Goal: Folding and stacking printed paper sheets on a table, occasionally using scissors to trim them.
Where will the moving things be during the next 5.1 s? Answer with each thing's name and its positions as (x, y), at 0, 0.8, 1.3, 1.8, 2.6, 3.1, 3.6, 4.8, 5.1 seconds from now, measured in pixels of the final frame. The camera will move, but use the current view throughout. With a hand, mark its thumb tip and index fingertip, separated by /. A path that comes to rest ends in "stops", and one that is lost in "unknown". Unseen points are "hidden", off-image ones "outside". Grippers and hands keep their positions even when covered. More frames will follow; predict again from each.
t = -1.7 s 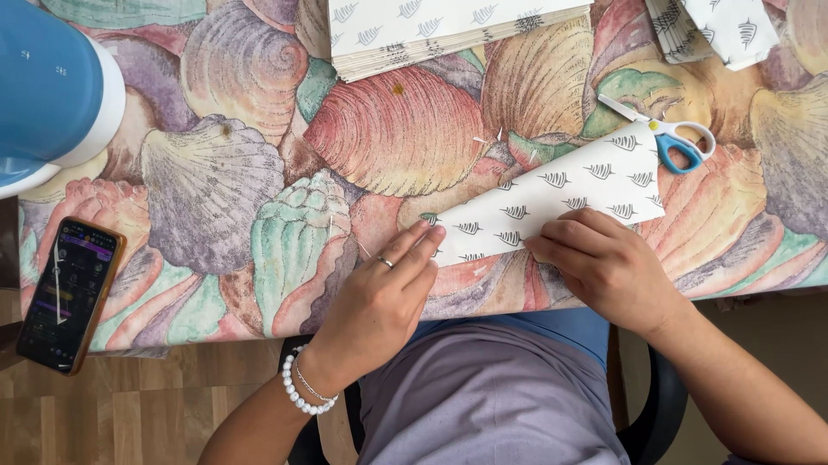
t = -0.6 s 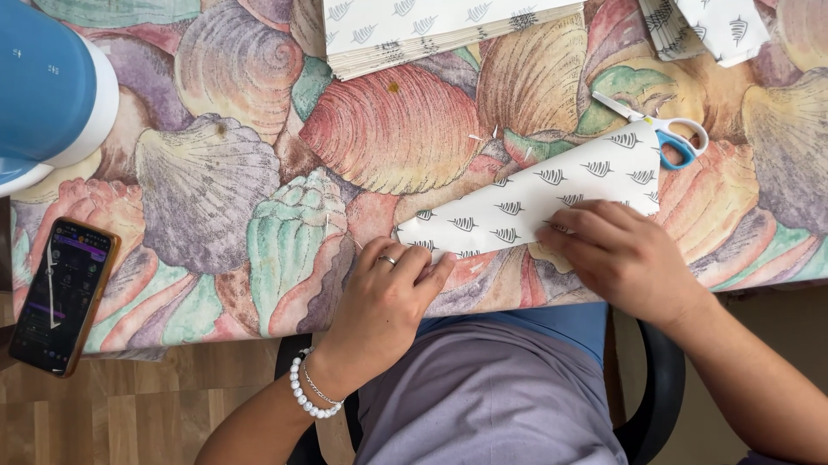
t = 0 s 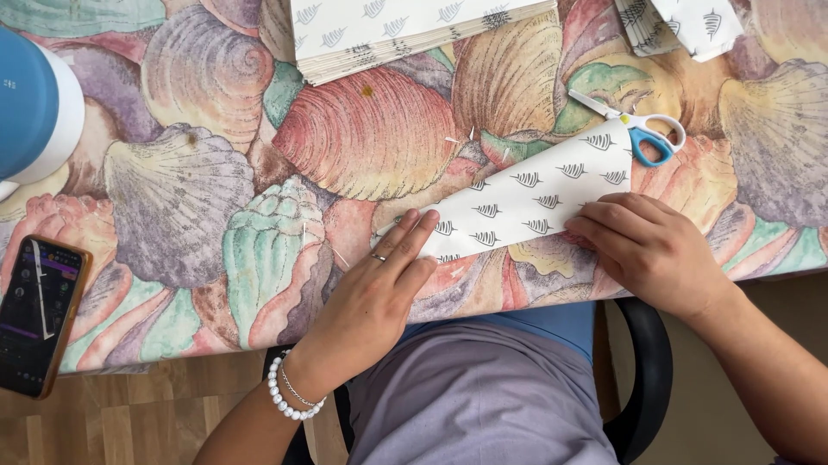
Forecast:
folded white leaf-print paper sheet: (524, 200) (536, 183) (525, 196) (519, 196) (529, 195) (530, 189) (537, 220) (513, 225) (514, 224)
blue and white scissors: (630, 123) (630, 123) (648, 111) stops
left hand: (417, 277)/(434, 266) (417, 267)/(423, 273) (420, 268)/(424, 278) (420, 285)/(438, 268) (450, 278)/(464, 262) (427, 271)/(466, 235) (438, 277)/(462, 247) (425, 290)/(444, 275) (426, 283)/(439, 273)
right hand: (590, 236)/(571, 220) (450, 247)/(436, 193) (582, 167)/(582, 125) (606, 227)/(586, 214) (620, 229)/(601, 215) (617, 235)/(597, 225) (606, 262)/(621, 190) (605, 264)/(586, 250) (599, 271)/(586, 252)

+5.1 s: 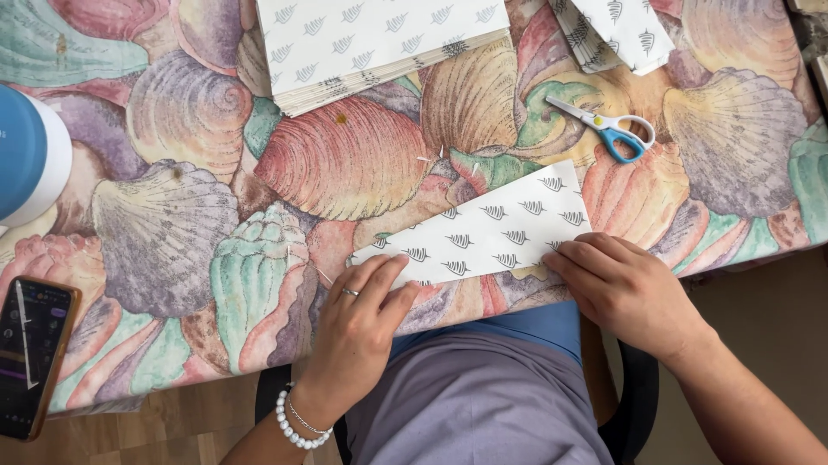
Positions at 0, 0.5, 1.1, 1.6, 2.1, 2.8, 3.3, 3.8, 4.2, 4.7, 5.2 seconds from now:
folded white leaf-print paper sheet: (481, 234) (488, 233) (482, 229) (479, 233) (482, 234) (484, 231) (475, 227) (490, 220) (511, 223) outside outside
white leaf-print paper sheet with logo: (380, 35) (380, 35) (380, 35) (380, 35) (380, 35) (380, 35) (380, 35) (380, 35) (380, 35) (380, 35) outside
left hand: (401, 294)/(414, 284) (392, 295)/(410, 279) (388, 290)/(396, 284) (413, 316)/(413, 251) (442, 333)/(420, 262) (451, 334)/(439, 275) (422, 292)/(418, 290) (422, 283)/(412, 285) (452, 247)/(441, 224) (496, 77)/(475, 83) (321, 48)/outside
right hand: (565, 272)/(551, 255) (516, 279)/(496, 265) (470, 285)/(451, 231) (531, 212)/(519, 171) (566, 267)/(535, 261) (566, 268)/(534, 260) (499, 271)/(478, 222) (575, 186)/(569, 150) (606, 251)/(607, 213) (516, 95)/(543, 18) outside

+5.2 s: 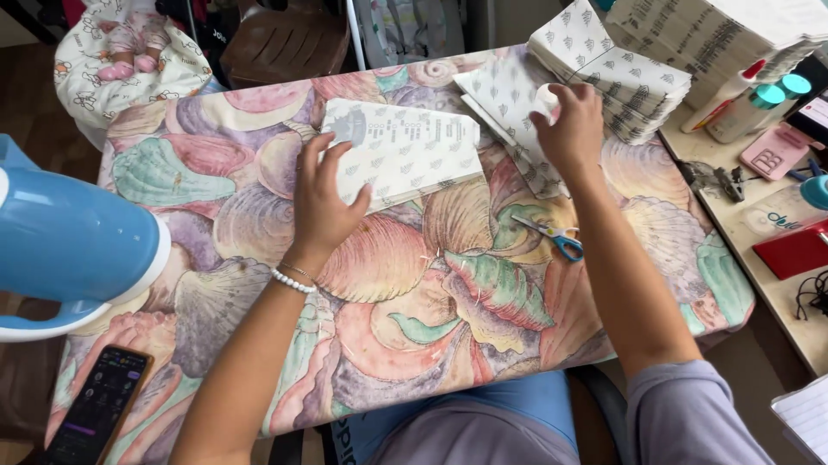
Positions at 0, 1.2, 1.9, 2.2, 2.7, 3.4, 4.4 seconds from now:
folded white leaf-print paper sheet: (510, 103) (526, 129) stops
white leaf-print paper sheet with logo: (401, 150) (382, 152) (383, 154) (380, 158) (389, 153) (388, 155) (430, 348)
left hand: (366, 187)/(349, 147) (356, 209)/(352, 210) (352, 192)/(339, 170) (354, 205)/(362, 201) (349, 189)/(352, 193) (356, 188)/(330, 160) (348, 367)/(363, 357)
right hand: (534, 117)/(551, 89) (389, 167)/(397, 173) (393, 162)/(393, 157) (394, 163)/(417, 112) (399, 170)/(393, 173) (395, 171)/(388, 146) (516, 324)/(604, 254)

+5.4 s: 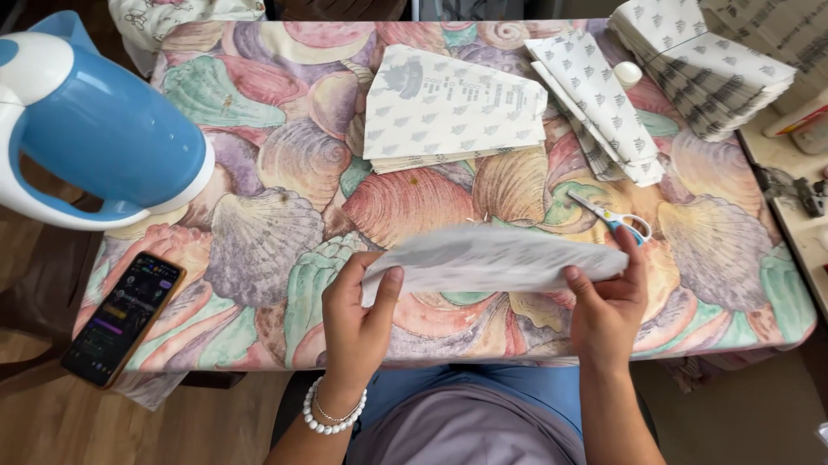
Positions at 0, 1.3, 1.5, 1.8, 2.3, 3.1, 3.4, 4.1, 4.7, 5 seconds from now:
white leaf-print paper sheet with logo: (492, 261) (492, 267) (494, 269) (492, 255) (493, 256) (496, 241) (496, 248) (494, 247) (504, 231) (502, 229)
left hand: (395, 271)/(387, 261) (382, 255)/(396, 239) (380, 259)/(399, 255) (385, 255)/(393, 254) (399, 258)/(398, 259) (406, 254)/(402, 256) (408, 257)/(401, 262) (413, 245)/(417, 237) (423, 237)/(426, 237) (423, 236)/(425, 237)
right hand: (572, 269)/(621, 231) (558, 278)/(621, 223) (565, 272)/(621, 229) (566, 271)/(612, 225) (568, 265)/(597, 226) (564, 261)/(581, 240) (571, 259)/(581, 251) (556, 263)/(592, 228) (561, 255)/(605, 217) (562, 252)/(600, 216)

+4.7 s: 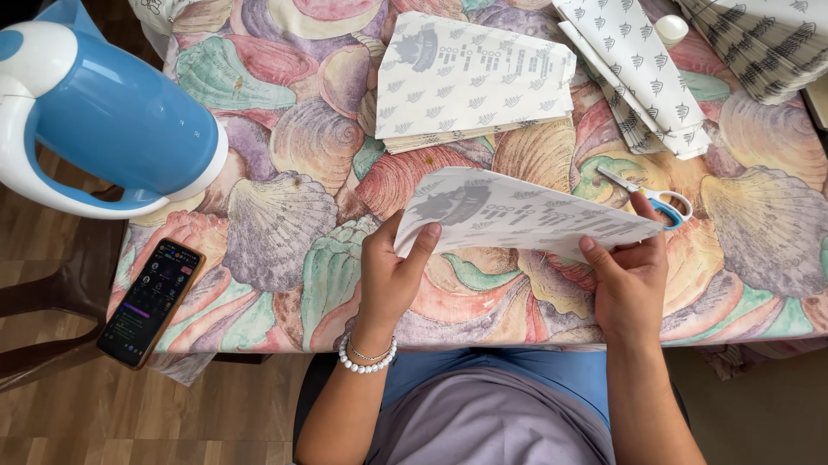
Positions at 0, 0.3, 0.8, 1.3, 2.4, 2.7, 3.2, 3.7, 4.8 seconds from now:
white leaf-print paper sheet with logo: (524, 216) (522, 213) (521, 215) (515, 214) (523, 293) (514, 285) stops
left hand: (436, 224)/(439, 223) (436, 223)/(439, 224) (436, 225)/(435, 231) (433, 226)/(431, 239) (450, 284)/(446, 260) (438, 206)/(446, 199) (441, 214)/(431, 221) (445, 222)/(449, 226) (410, 216)/(429, 210)
right hand: (587, 240)/(638, 197) (589, 236)/(633, 196) (586, 237)/(633, 195) (613, 204)/(637, 180) (534, 213)/(527, 214) (506, 216)/(503, 209) (505, 215)/(505, 213) (523, 226)/(522, 232) (503, 226)/(490, 224)

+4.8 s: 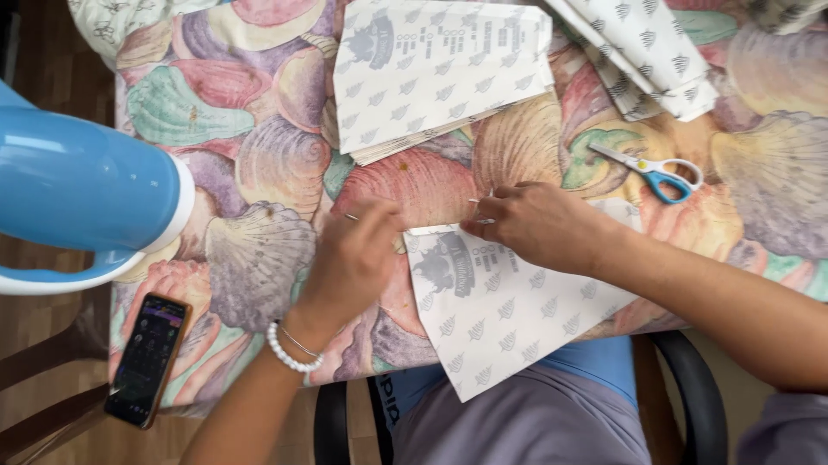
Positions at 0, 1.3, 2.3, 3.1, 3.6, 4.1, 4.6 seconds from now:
white leaf-print paper sheet with logo: (511, 297) (531, 288) (519, 294) (519, 296) (524, 300) (517, 292) (516, 293)
left hand: (387, 238)/(406, 229) (456, 264)/(473, 224) (459, 266)/(485, 224) (455, 259)/(497, 223) (481, 249)/(495, 225) (510, 259)/(517, 219) (510, 256)/(532, 216)
right hand: (491, 231)/(477, 229) (596, 208)/(587, 204) (584, 223)/(584, 221) (580, 215)/(512, 212) (586, 224)/(546, 217) (591, 219)/(595, 222) (591, 219)/(605, 231)

